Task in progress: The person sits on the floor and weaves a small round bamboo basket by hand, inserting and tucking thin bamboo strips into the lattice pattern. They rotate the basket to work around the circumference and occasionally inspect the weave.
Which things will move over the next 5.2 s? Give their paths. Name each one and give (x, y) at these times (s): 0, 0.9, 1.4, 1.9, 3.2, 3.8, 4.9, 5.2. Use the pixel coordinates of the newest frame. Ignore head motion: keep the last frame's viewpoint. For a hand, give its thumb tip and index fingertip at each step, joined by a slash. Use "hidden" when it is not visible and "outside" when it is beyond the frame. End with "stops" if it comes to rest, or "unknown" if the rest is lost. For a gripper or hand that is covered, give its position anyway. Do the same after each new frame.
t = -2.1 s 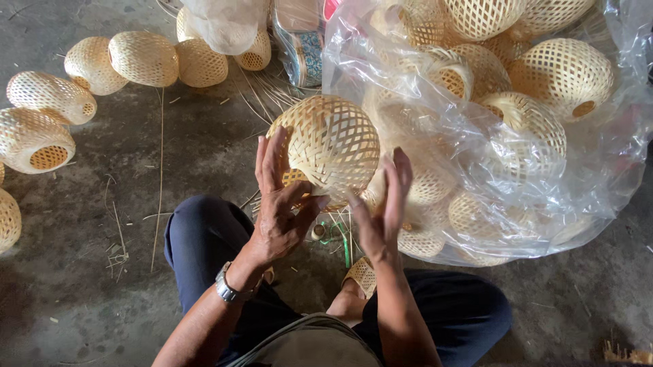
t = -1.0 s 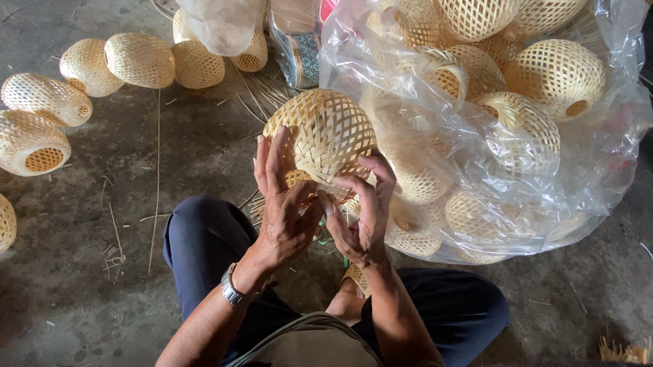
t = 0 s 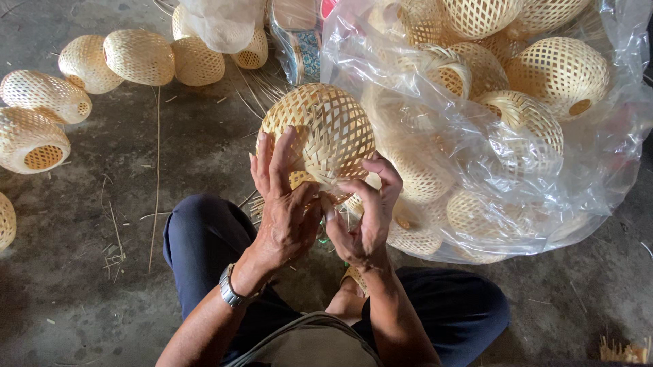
round woven bamboo basket: (317, 141) (325, 148) (324, 147) (312, 142) (282, 158) (292, 173) (332, 161) (324, 162)
left hand: (325, 205)/(320, 189) (325, 201)/(321, 192) (327, 197)/(320, 187) (323, 204)/(316, 197) (317, 209)/(271, 157) (292, 217)/(236, 150) (333, 205)/(274, 136) (323, 194)/(271, 134)
right hand: (333, 205)/(343, 183) (328, 194)/(344, 173) (328, 195)/(345, 174) (328, 196)/(342, 180) (323, 204)/(337, 140) (332, 215)/(347, 153) (346, 201)/(386, 142) (346, 201)/(380, 141)

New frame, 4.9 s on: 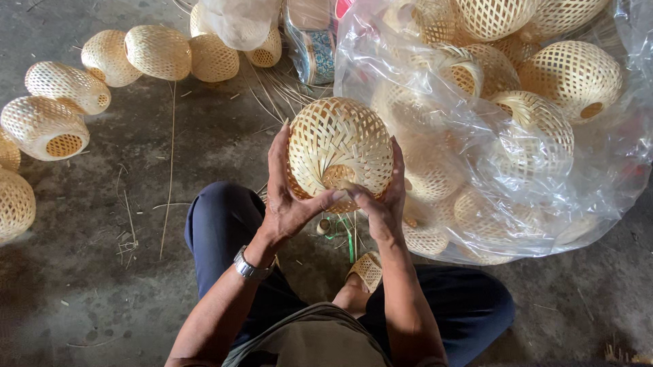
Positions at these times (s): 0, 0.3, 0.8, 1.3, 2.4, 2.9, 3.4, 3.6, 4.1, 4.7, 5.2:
round woven bamboo basket: (338, 154) (330, 155) (326, 154) (322, 156) (326, 157) (326, 162) (332, 172) (334, 167) (326, 156) (326, 151) (335, 147)
left hand: (338, 196)/(283, 128) (328, 186)/(281, 126) (321, 183)/(275, 126) (316, 186)/(270, 128) (327, 189)/(286, 121) (326, 193)/(294, 120) (322, 206)/(305, 122) (327, 187)/(299, 126) (318, 182)/(275, 133) (320, 182)/(270, 124) (323, 181)/(279, 125)
right hand: (350, 193)/(391, 138) (350, 193)/(385, 136) (328, 192)/(360, 161) (327, 198)/(351, 164) (329, 200)/(354, 164) (324, 210)/(351, 164) (362, 200)/(381, 136) (365, 188)/(381, 140) (342, 186)/(386, 144) (329, 202)/(359, 170) (335, 198)/(368, 164)

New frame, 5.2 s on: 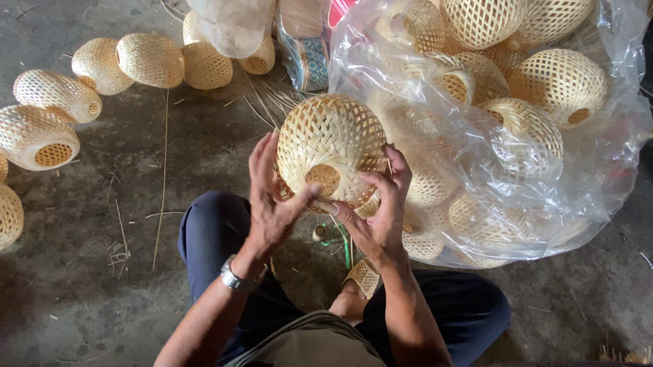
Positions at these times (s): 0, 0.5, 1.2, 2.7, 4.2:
right hand: (331, 204)/(364, 169) (325, 202)/(357, 171) (326, 196)/(354, 169) (325, 197)/(352, 173) (332, 188)/(353, 164)

